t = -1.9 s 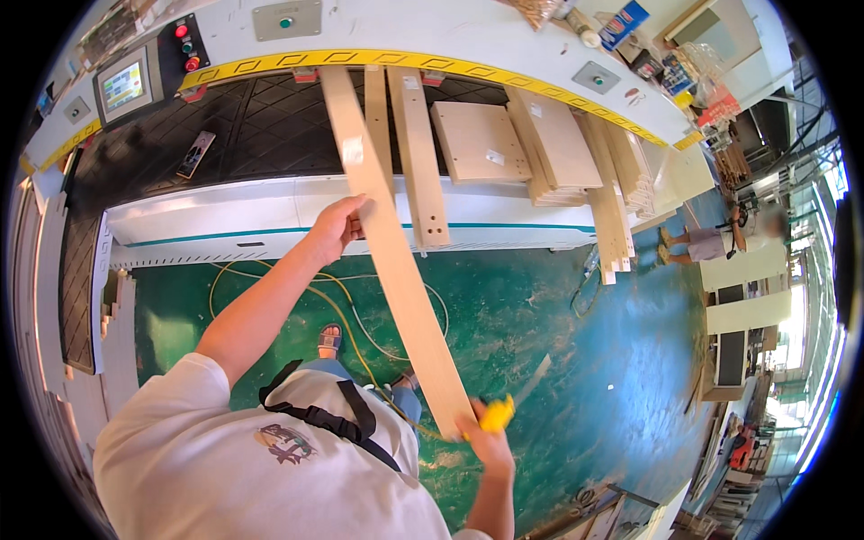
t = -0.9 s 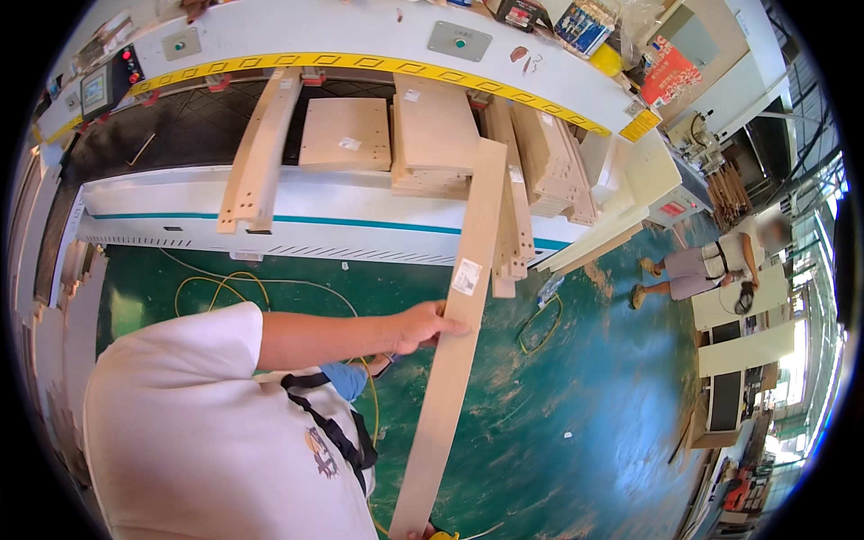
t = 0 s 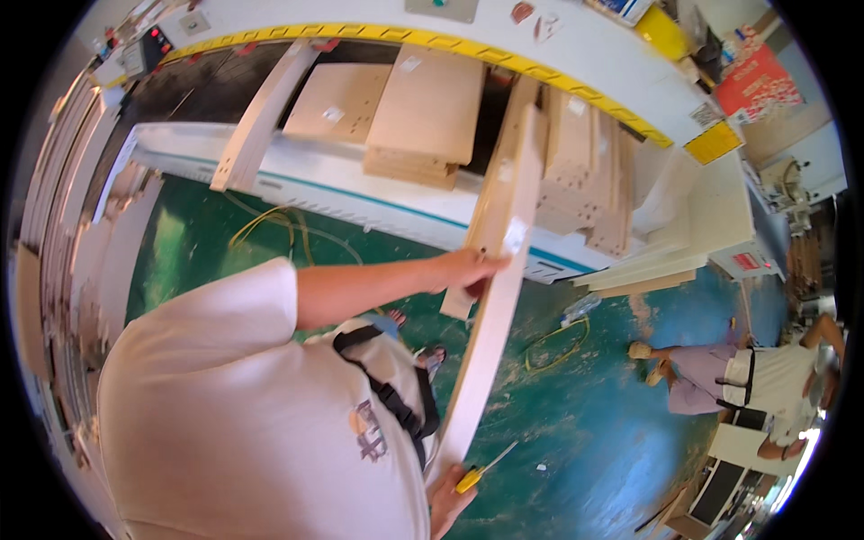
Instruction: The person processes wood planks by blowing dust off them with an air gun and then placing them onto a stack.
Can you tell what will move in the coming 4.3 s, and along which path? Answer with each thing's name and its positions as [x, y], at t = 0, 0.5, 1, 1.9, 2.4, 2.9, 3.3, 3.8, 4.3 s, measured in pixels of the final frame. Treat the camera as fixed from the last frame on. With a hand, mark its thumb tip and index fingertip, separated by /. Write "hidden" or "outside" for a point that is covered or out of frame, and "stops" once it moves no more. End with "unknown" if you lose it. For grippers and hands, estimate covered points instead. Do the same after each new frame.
yellow air blow gun: [468, 479] [511, 471] [511, 468] [504, 442] [500, 331] [522, 321] [463, 370] [423, 449] [418, 396]
long plain wood plank: [499, 297] [513, 303] [510, 302] [516, 277] [493, 245] [508, 196] stops
bunch of drilled wood planks: [497, 189] [497, 189] [485, 201] [470, 166] [473, 191] [474, 206] [489, 223] [476, 254] [456, 237]
left hand: [508, 260]/[494, 285] [500, 241]/[483, 199] [486, 232]/[466, 197] [481, 179]/[476, 181] [475, 226]/[466, 204] [474, 260]/[457, 232] [479, 324]/[456, 277] [481, 270]/[471, 251] [470, 229]/[462, 201]
right hand: [455, 465]/[450, 475] [490, 461]/[489, 468] [482, 461]/[486, 455] [476, 430]/[477, 433] [471, 320]/[470, 322] [499, 309]/[489, 313] [438, 359]/[435, 364] [396, 440]/[403, 435] [398, 387]/[406, 379]

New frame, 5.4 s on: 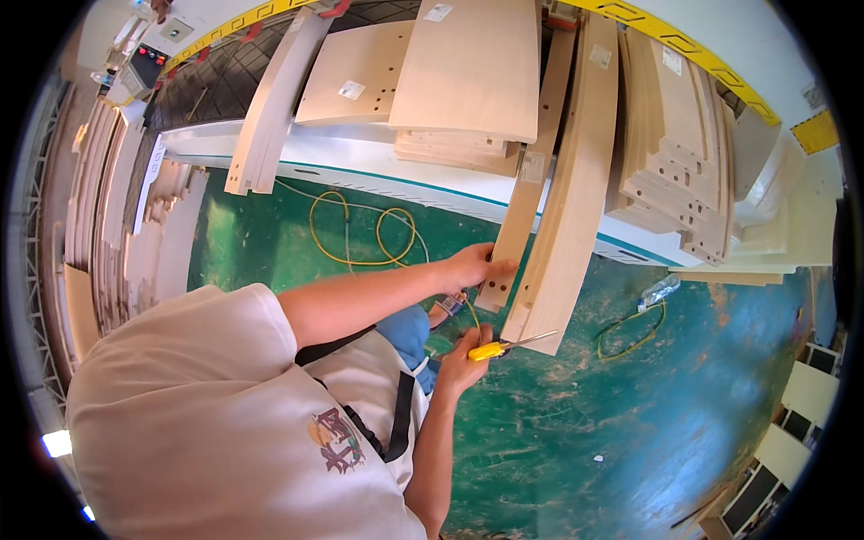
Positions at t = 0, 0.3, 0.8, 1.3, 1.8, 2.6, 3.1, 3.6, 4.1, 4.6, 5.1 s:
yellow air blow gun: [487, 351] [462, 395] [477, 385] [483, 346] [314, 267] [196, 198] [165, 204] [137, 173] [134, 198] stops
left hand: [518, 265]/[513, 262] [538, 213]/[532, 222] [466, 284]/[452, 298] [221, 335]/[230, 331] [225, 445]/[239, 433] [142, 313]/[142, 322] [121, 258]/[122, 265] [106, 223]/[105, 218] [118, 205]/[114, 199] [120, 216]/[115, 210] [115, 208]/[109, 202]
right hand: [472, 331]/[480, 328] [455, 377]/[461, 375] [457, 388]/[472, 386] [480, 386]/[486, 371] [349, 331]/[358, 329] [192, 215]/[200, 210] [160, 217]/[169, 213] [131, 193]/[136, 193] [131, 211]/[133, 209] [126, 199]/[127, 205] [129, 199]/[130, 203]

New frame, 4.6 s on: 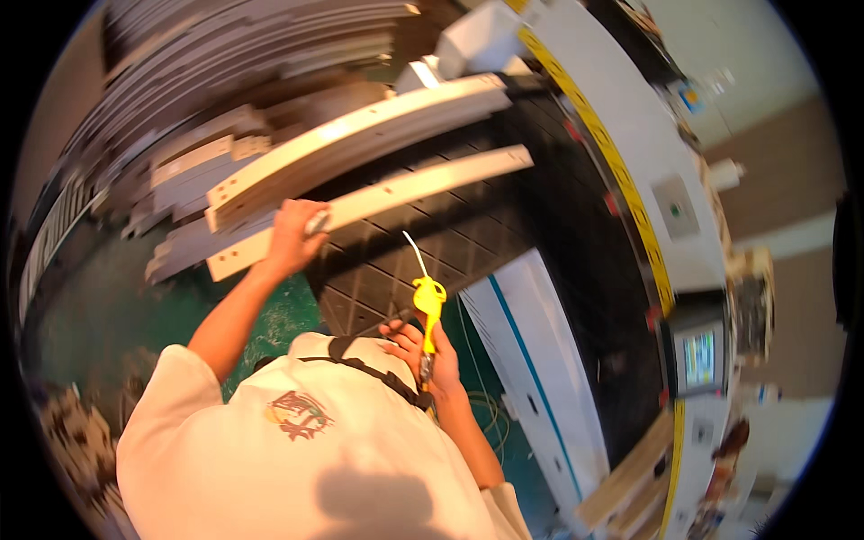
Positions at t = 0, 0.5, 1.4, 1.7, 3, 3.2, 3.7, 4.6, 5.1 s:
yellow air blow gun: [429, 300] [431, 297] [527, 267] [549, 249] [493, 259] [451, 263] [374, 286] [331, 312] [354, 323]
narrow drilled wood plank: [371, 198] [380, 219] [398, 257] [398, 257] [378, 263] [379, 261] [388, 258] [395, 256] [420, 245]
narrow drilled wood plank: [344, 127] [338, 127] [389, 250] [381, 223] [368, 244] [366, 243] [370, 241] [370, 241] [412, 223]
left hand: [321, 232]/[323, 206] [306, 164]/[307, 131] [339, 293]/[345, 265] [330, 256]/[342, 237] [347, 293]/[334, 254] [311, 307]/[295, 267] [302, 312]/[282, 269] [292, 325]/[264, 272] [304, 310]/[302, 260]
right hand: [435, 321]/[409, 310] [436, 319]/[414, 309] [531, 277]/[521, 297] [555, 254]/[545, 274] [507, 258]/[514, 278] [466, 262]/[477, 282] [390, 289]/[408, 300] [344, 325]/[351, 315] [369, 323]/[377, 324]

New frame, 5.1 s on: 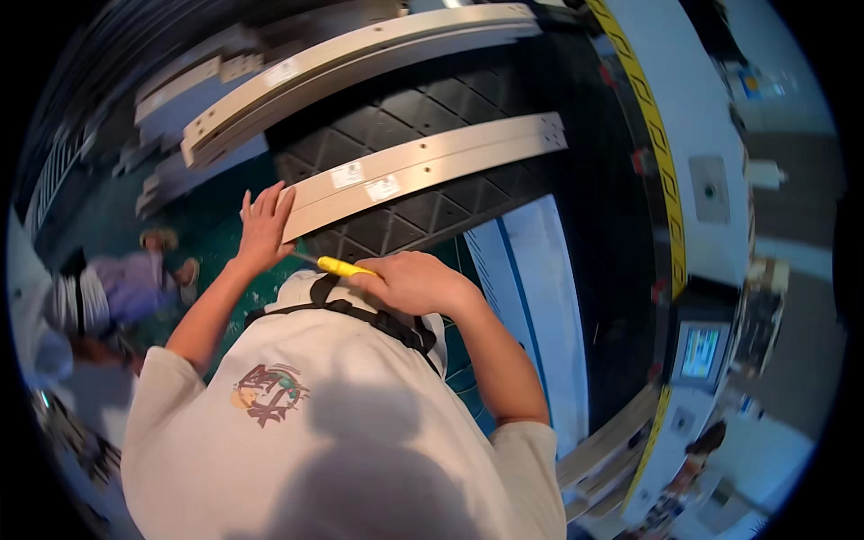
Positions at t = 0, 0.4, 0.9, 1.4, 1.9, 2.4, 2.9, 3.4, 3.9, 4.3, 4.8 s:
yellow air blow gun: [340, 267] [386, 263] [443, 233] [466, 232] [514, 199] [477, 190] [394, 223] [367, 276] [571, 194] [589, 186] [536, 204]
narrow drilled wood plank: [425, 177] [424, 186] [400, 222] [400, 222] [390, 220] [387, 213] [376, 224] [382, 213] [385, 205] [390, 200] [390, 200]
narrow drilled wood plank: [419, 153] [425, 165] [378, 178] [358, 181] [331, 189] [331, 189] [335, 184] [362, 193] [378, 180] stops
left hand: [289, 242]/[289, 188] [276, 268]/[293, 216] [260, 240]/[277, 255] [267, 272]/[264, 237] [278, 281]/[277, 259] [268, 261]/[269, 247] [272, 274]/[240, 221] [265, 283]/[254, 236] [310, 248]/[306, 205] [329, 240]/[330, 198] [327, 237]/[336, 199]
right hand: [357, 270]/[367, 268] [388, 296]/[382, 289] [429, 267]/[406, 248] [467, 267]/[449, 240] [517, 240]/[493, 206] [488, 231]/[463, 201] [420, 231]/[393, 246] [382, 273]/[388, 256] [575, 193]/[571, 207] [600, 188]/[588, 199] [545, 219]/[539, 236]

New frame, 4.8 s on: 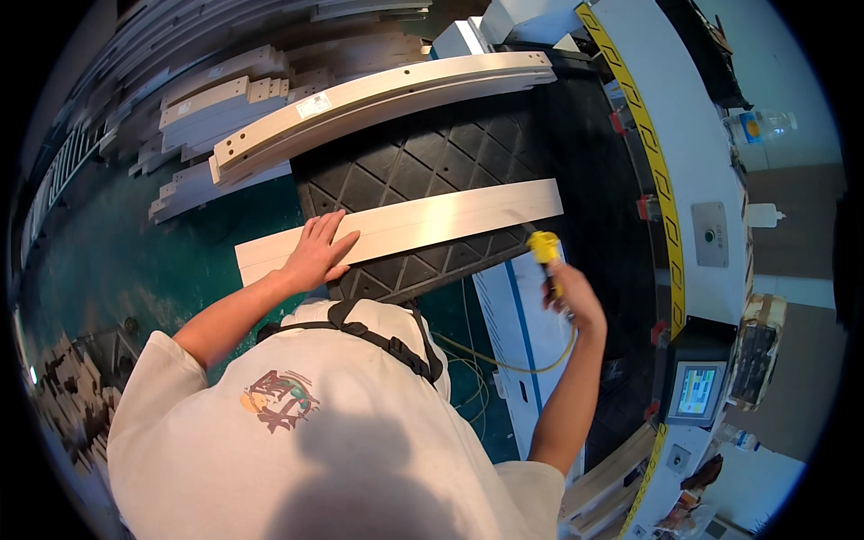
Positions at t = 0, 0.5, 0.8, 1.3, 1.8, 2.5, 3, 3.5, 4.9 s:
yellow air blow gun: [544, 247] [451, 288] [465, 300] [464, 306] [465, 302] [486, 302] [550, 351] [482, 332] [532, 331]
narrow drilled wood plank: [405, 236] [405, 236] [421, 232] [404, 241] [410, 234] [423, 217] stops
left hand: [344, 268]/[355, 233] [348, 268]/[353, 226] [346, 266]/[354, 231] [328, 230]/[322, 240] [358, 271]/[367, 230] [361, 262]/[369, 230] [360, 260]/[369, 229] [387, 233]/[398, 204] [384, 230]/[396, 199]
right hand: [552, 262]/[546, 277] [440, 324]/[427, 299] [454, 334]/[440, 303] [454, 344]/[440, 310] [461, 324]/[440, 307] [486, 316]/[469, 314] [539, 353]/[527, 345] [466, 368]/[457, 334] [517, 361]/[515, 331]

